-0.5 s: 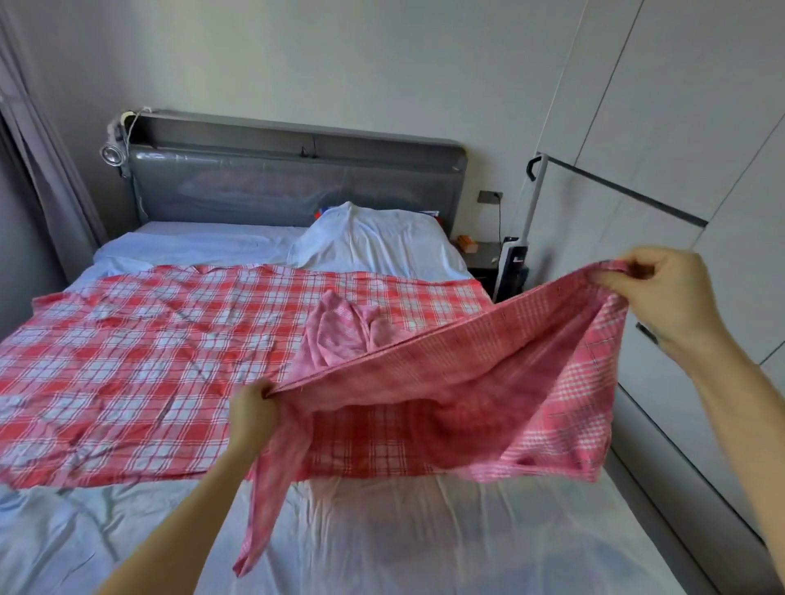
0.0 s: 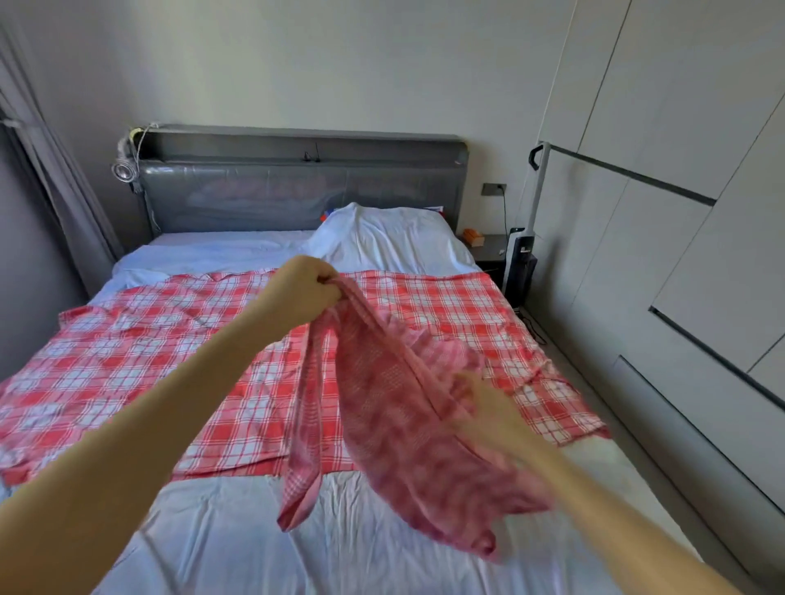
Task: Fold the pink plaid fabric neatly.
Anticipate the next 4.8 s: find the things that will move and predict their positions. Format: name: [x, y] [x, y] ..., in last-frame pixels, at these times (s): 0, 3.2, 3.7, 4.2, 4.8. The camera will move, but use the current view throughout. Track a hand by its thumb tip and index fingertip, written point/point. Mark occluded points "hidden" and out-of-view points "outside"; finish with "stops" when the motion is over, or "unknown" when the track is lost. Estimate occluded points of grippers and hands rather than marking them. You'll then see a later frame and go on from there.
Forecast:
pink plaid fabric: [405, 429] [255, 385] [311, 549] [311, 561] [396, 472]
left hand: [334, 288]/[340, 300] outside outside outside [453, 521]/[463, 525]
right hand: [435, 419]/[445, 389] [525, 372]/[526, 376] outside outside [570, 559]/outside

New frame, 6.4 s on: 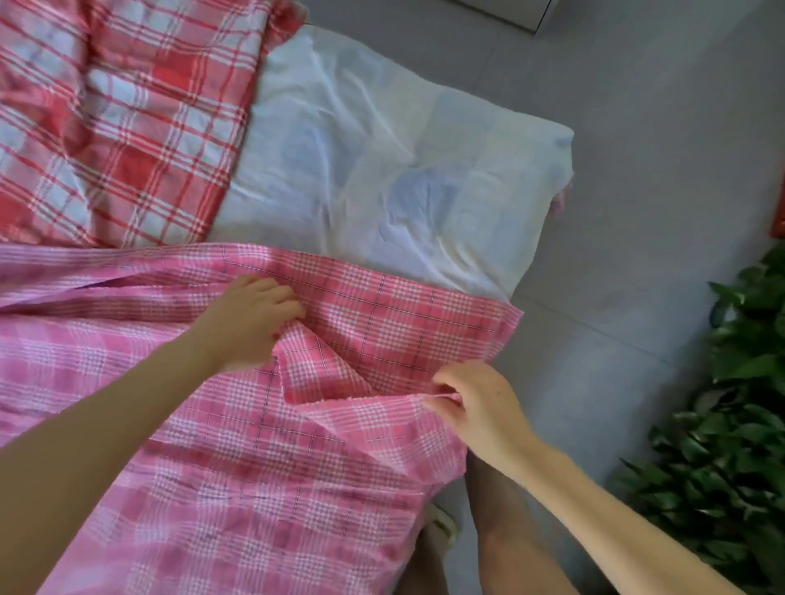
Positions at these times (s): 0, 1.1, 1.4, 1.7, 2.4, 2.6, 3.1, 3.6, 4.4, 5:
pink plaid fabric: [227, 429] [257, 398] [190, 397] [101, 406] outside outside outside outside outside outside
left hand: [254, 345]/[290, 325] [180, 236]/[177, 246] [176, 257]/[164, 261] [92, 283]/[91, 306] outside outside outside outside outside outside
right hand: [420, 408]/[434, 405] [540, 315]/[543, 326] [483, 282]/[484, 259] [139, 287]/[141, 268] outside outside outside outside outside outside

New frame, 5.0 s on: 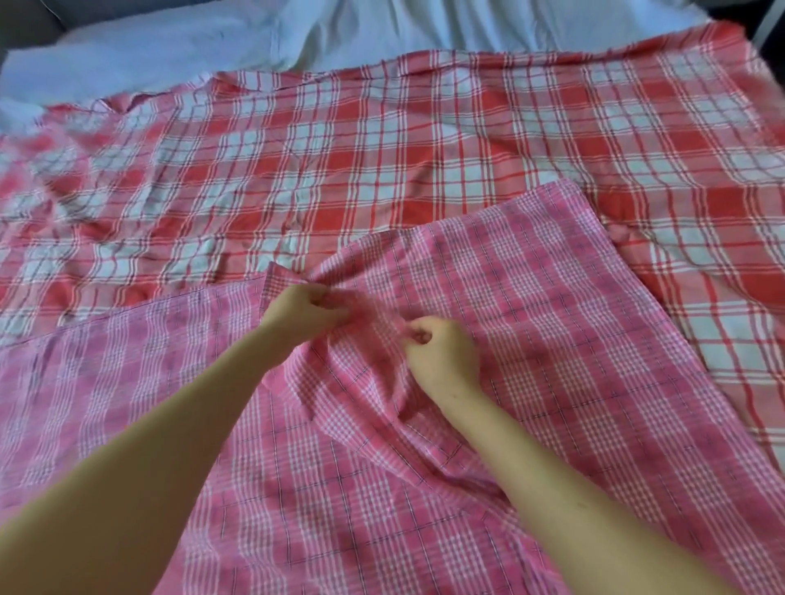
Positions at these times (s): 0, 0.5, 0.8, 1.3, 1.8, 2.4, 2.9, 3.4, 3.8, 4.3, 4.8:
pink plaid fabric: [356, 460] [459, 352] [494, 346] [498, 354] [500, 356] outside outside outside outside hidden hidden
left hand: [356, 313]/[343, 313] [512, 130]/[502, 130] [545, 170]/[534, 167] [528, 190]/[529, 193] [574, 188]/[562, 190] outside unknown
right hand: [403, 333]/[398, 328] [588, 186]/[592, 178] [598, 208]/[600, 207] [595, 230]/[594, 237] [613, 249]/[640, 240] outside unknown

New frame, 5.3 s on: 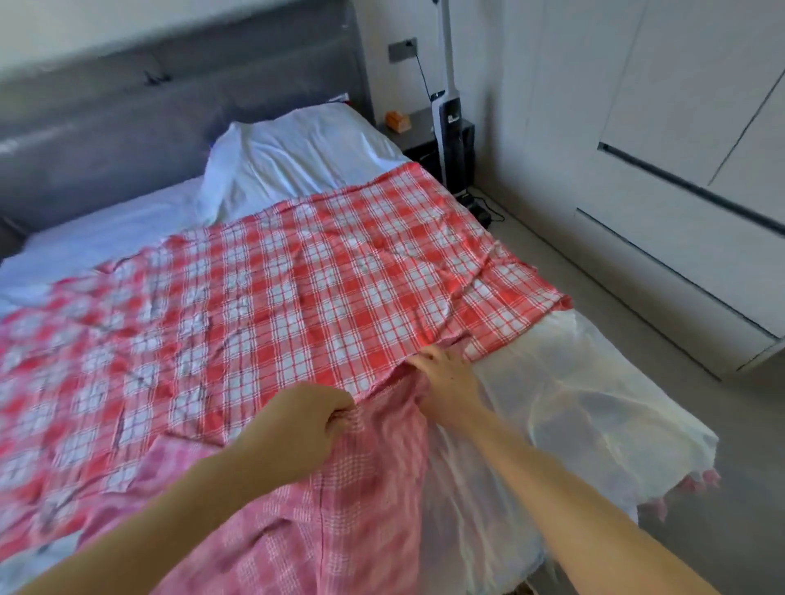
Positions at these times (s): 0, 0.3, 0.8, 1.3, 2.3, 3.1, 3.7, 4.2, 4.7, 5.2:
pink plaid fabric: [313, 515] [257, 497] [111, 384] outside outside outside [180, 488] outside outside [295, 536]
left hand: [340, 407]/[336, 428] [214, 321]/[222, 351] unknown
right hand: [414, 391]/[406, 365] [374, 371]/[392, 376] [396, 246]/[407, 260] unknown

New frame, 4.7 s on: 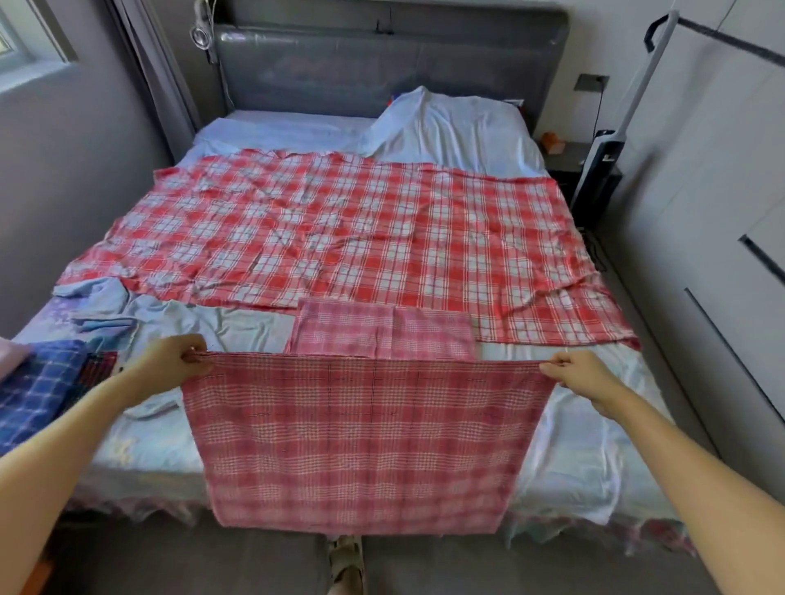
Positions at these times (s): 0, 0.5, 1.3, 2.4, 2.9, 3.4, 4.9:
pink plaid fabric: [368, 423] [371, 362] [374, 381] [381, 338] [383, 342] [390, 334] [380, 345]
left hand: [207, 368]/[194, 366] [277, 285]/[274, 286] [293, 329]/[276, 335] [291, 328]/[286, 322] [299, 300]/[305, 297] [292, 341]/[287, 346] [324, 295]/[316, 299]
right hand: [539, 368]/[546, 379] [496, 299]/[504, 311] [480, 347]/[495, 349] [492, 344]/[491, 340] [480, 316]/[473, 317] [336, 311]/[337, 309] [406, 306]/[414, 308]

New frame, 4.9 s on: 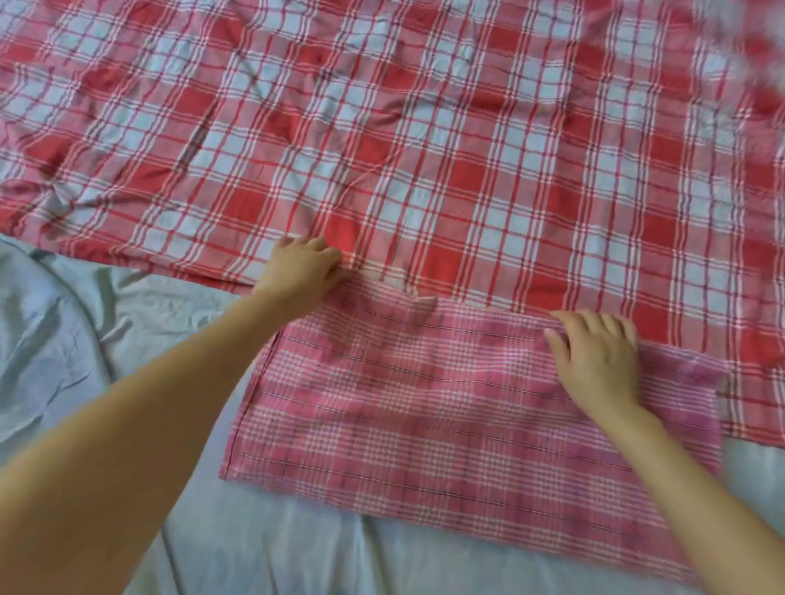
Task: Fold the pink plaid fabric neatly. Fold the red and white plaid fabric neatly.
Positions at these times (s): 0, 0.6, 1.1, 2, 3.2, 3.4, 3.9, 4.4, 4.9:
pink plaid fabric: [472, 423] [462, 422] [458, 414] [407, 390] [308, 381] [317, 482] outside hidden outside
left hand: [348, 265]/[329, 267] [492, 413]/[506, 378] [488, 392]/[476, 349] [433, 432]/[429, 439] [216, 448]/[186, 462] [224, 533]/[233, 542] outside unknown
right hand: [549, 328]/[557, 320] [641, 414]/[655, 390] [681, 519]/[673, 490] [550, 438]/[574, 431] [321, 422]/[344, 403] [308, 556]/[344, 529] outside/[431, 560] unknown

